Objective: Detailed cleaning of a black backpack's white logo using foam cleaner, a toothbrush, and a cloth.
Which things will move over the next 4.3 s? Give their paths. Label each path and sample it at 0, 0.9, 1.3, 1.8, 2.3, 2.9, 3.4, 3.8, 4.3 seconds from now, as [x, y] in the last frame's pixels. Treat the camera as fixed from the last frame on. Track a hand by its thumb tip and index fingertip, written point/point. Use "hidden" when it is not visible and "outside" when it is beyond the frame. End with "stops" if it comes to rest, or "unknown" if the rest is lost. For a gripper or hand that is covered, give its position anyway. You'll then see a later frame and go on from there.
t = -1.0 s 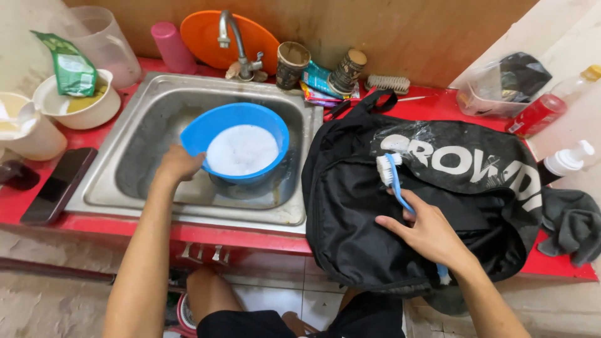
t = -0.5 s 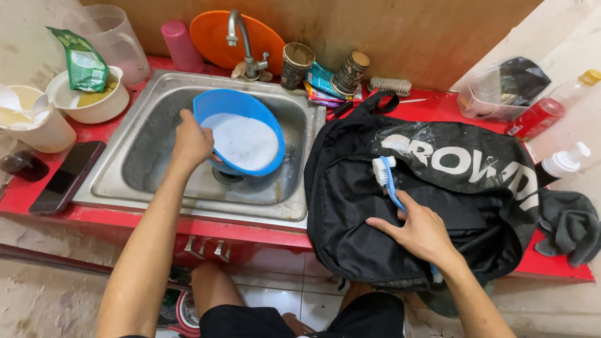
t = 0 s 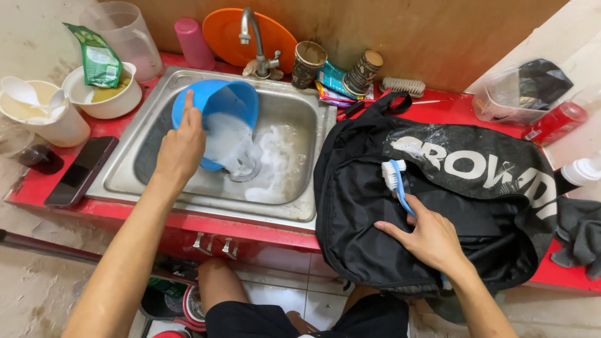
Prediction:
blue plastic basin: [218, 122] [235, 97] [252, 111] [348, 60] [463, 59] [454, 67] [492, 86] [502, 98] [481, 105]
blue scrub brush with white bristles: [407, 206] [406, 206] [406, 205] [402, 201] [388, 234] [476, 221] [549, 241] outside outside
black backpack with white logo: [430, 199] [430, 199] [430, 199] [430, 199] [430, 199] [430, 199] [418, 206] [455, 226] [459, 232]
left hand: [193, 130]/[191, 119] [196, 113]/[207, 127] [204, 115]/[214, 85] [299, 71]/[303, 88] [407, 67]/[413, 66] [406, 81]/[404, 55] [450, 90]/[429, 88] [462, 98]/[444, 95] [409, 138]/[389, 114]
right hand: [382, 226]/[397, 197] [378, 226]/[396, 197] [380, 225]/[396, 196] [375, 223]/[396, 198] [369, 274]/[385, 221] [435, 235]/[456, 214] [516, 232]/[536, 254] [550, 275]/[590, 307] [600, 277]/outside

